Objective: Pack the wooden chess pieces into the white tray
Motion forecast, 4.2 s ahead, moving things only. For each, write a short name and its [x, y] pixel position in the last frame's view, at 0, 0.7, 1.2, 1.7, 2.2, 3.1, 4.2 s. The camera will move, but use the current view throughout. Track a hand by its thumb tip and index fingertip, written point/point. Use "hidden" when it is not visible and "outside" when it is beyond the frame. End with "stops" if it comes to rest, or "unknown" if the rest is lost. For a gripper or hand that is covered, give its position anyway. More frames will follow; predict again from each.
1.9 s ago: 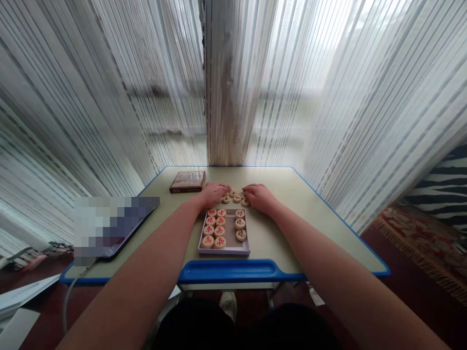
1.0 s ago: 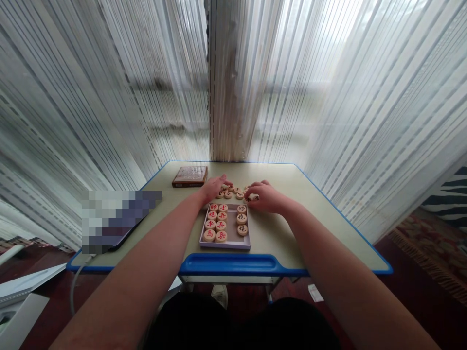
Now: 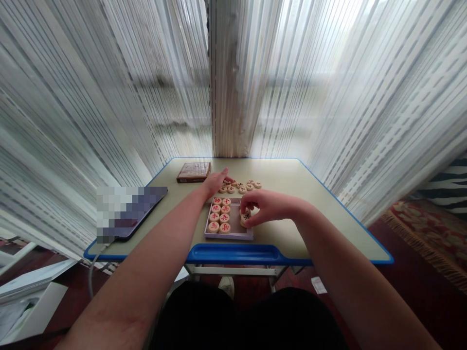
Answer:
white tray: [230, 220] [230, 220] [230, 220] [230, 219] [229, 214] [229, 209] [229, 209]
left hand: [228, 166]/[233, 181] [230, 167]/[233, 182] [231, 167]/[233, 182] [231, 168]/[233, 182] [227, 165]/[234, 182] [229, 168]/[230, 183] [243, 184]/[244, 169]
right hand: [247, 225]/[243, 215] [247, 223]/[242, 219] [247, 211]/[241, 212] [247, 238]/[231, 193] [247, 240]/[229, 192] [247, 182]/[246, 181] [245, 186]/[243, 177]

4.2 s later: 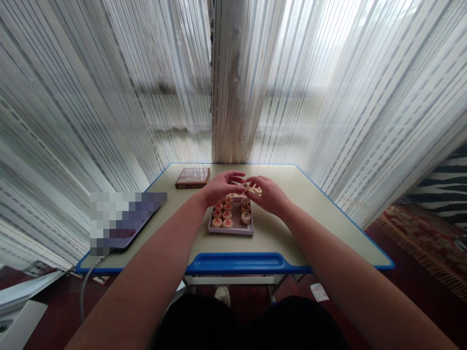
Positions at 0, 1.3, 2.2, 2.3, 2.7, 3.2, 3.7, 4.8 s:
round wooden chess piece: [247, 186] [243, 219] [245, 223] stops
left hand: [245, 190]/[245, 176] [234, 167]/[234, 177] [232, 171]/[231, 179] [231, 172]/[230, 180] [229, 180]/[230, 183] [228, 181]/[230, 184] [228, 182]/[230, 185] [232, 186]/[234, 186]
right hand: [246, 192]/[245, 183] [244, 226]/[243, 220] [244, 220]/[239, 228] [244, 220]/[239, 227] [244, 215]/[240, 216] [246, 218]/[237, 215] [245, 217]/[240, 216] [258, 200]/[260, 196]

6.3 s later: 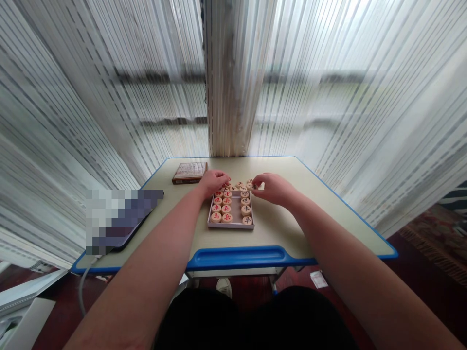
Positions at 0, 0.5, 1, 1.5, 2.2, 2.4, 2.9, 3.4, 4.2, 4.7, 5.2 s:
white tray: [231, 210] [231, 210] [231, 210] [231, 210] [231, 210] [231, 210] [231, 210] [231, 210] [231, 210] [238, 216] [240, 219]
round wooden chess piece: [255, 187] [245, 211] [247, 217] [247, 216] [246, 217] [248, 216] [247, 216] [246, 217] [257, 228] stops
right hand: [254, 190]/[253, 186] [251, 219]/[245, 210] [253, 225]/[246, 216] [251, 224]/[246, 215] [252, 220]/[241, 220] [252, 220]/[243, 222] [252, 219]/[243, 222] [252, 215]/[241, 218] [247, 228]/[238, 179] [258, 237]/[240, 192] [245, 189]/[240, 186]

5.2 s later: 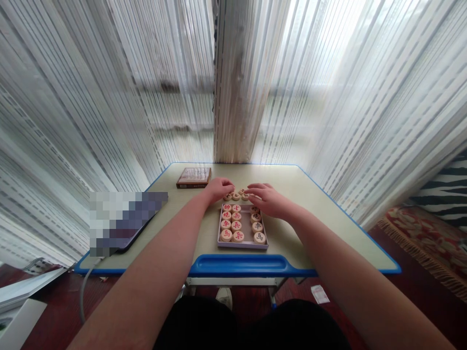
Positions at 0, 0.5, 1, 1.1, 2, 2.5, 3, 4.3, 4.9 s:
round wooden chess piece: hidden [252, 201] [253, 197] [253, 196] [245, 207] [245, 214] stops
right hand: [248, 196]/[242, 194] [255, 199]/[252, 200] [258, 200]/[246, 189] [255, 199]/[247, 191] [249, 209]/[238, 200] [249, 208]/[239, 203] [249, 214]/[247, 223] [250, 214]/[246, 222] [250, 213]/[244, 219]

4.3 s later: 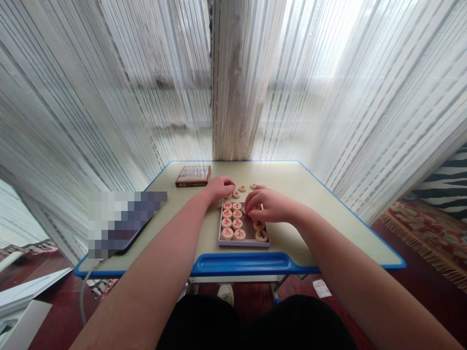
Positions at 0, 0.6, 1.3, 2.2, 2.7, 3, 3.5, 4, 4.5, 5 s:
right hand: [251, 211]/[247, 220] [251, 211]/[245, 218] [251, 200]/[245, 200] [247, 207]/[243, 208] [247, 212]/[244, 210] [246, 211]/[244, 209] [247, 207]/[243, 206] [262, 189]/[257, 182] [256, 192]/[255, 190] [253, 193]/[254, 190]

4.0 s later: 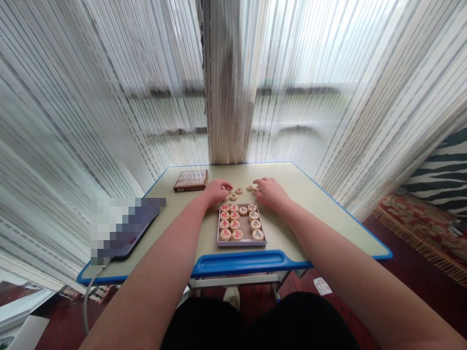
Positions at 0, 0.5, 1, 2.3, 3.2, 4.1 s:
round wooden chess piece: [239, 191] [239, 191] [239, 191] [245, 193] [245, 187] [244, 202]
right hand: [257, 190]/[253, 184] [252, 193]/[251, 191] [249, 194]/[250, 191] [247, 196]/[244, 193] [247, 191]/[245, 185] [246, 206]/[243, 205]

